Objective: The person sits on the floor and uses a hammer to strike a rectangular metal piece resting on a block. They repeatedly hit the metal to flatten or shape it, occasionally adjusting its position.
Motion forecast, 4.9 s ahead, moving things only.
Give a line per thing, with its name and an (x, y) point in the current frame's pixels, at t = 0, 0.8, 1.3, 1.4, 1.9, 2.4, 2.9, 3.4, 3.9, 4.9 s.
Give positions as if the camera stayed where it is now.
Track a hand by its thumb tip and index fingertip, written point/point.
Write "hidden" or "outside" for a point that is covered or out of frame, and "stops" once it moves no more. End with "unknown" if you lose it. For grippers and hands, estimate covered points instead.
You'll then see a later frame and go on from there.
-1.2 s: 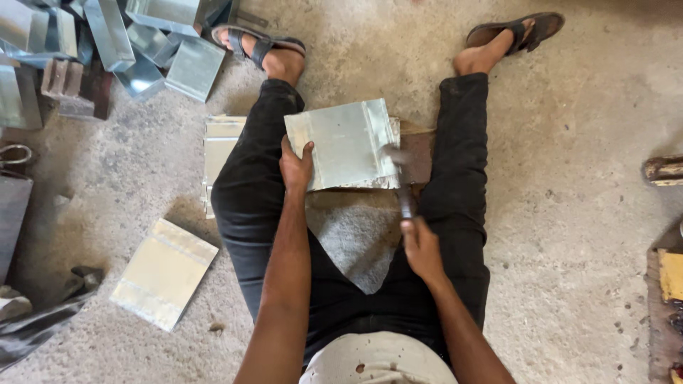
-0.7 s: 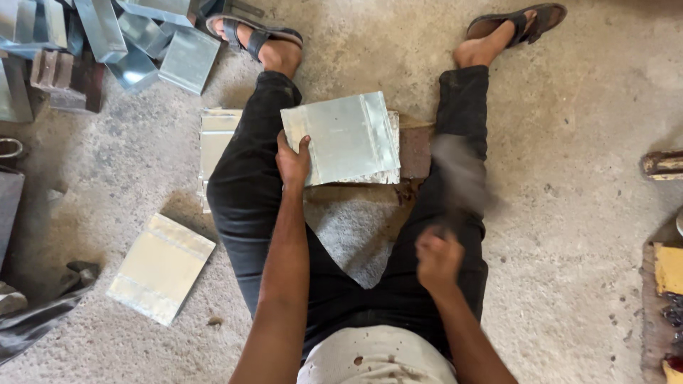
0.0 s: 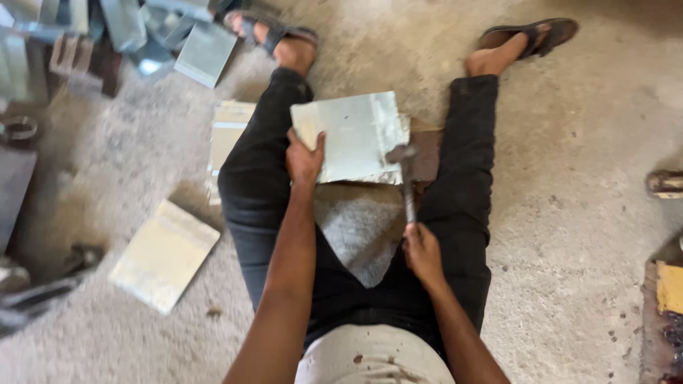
ball-peen hammer: (408, 190) (409, 163) (394, 169) (397, 163) (405, 150) (395, 152) (394, 166) (417, 161) (424, 169) (420, 159)
rectangular silver metal sheet: (348, 137) (351, 155) (347, 156) (350, 153) (348, 155) (343, 150) (344, 157) (340, 144) (180, 9) (116, 264)
left hand: (324, 135)/(294, 128) (332, 148)/(297, 137) (327, 144)/(292, 133) (325, 146)/(292, 137) (324, 145)/(291, 135) (322, 144)/(289, 134) (320, 143)/(289, 130) (298, 139)/(290, 138) (120, 60)/(128, 57) (76, 290)/(70, 290)
right hand: (409, 225)/(403, 240) (416, 194)/(408, 209) (403, 185)/(400, 208) (403, 184)/(399, 207) (401, 182)/(397, 196) (402, 184)/(394, 199) (409, 183)/(401, 205) (413, 177)/(409, 191) (416, 180)/(418, 190) (411, 170)/(418, 181)

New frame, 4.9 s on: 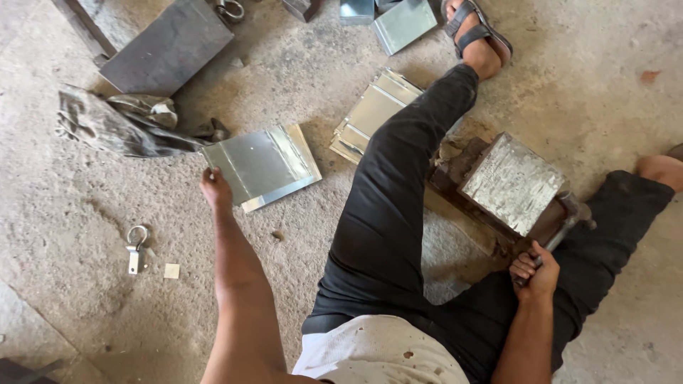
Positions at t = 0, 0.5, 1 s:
ball-peen hammer: (555, 238) (553, 237) (535, 245)
rectangular silver metal sheet: (257, 164) (272, 146) (272, 146)
creased rectangular metal sheet: (374, 114) (374, 114) (434, 80)
left hand: (216, 165)/(211, 163) (334, 151)/(323, 145) (357, 120)/(352, 123)
right hand: (537, 242)/(538, 257) (534, 241)/(535, 254) (517, 248)/(513, 260)

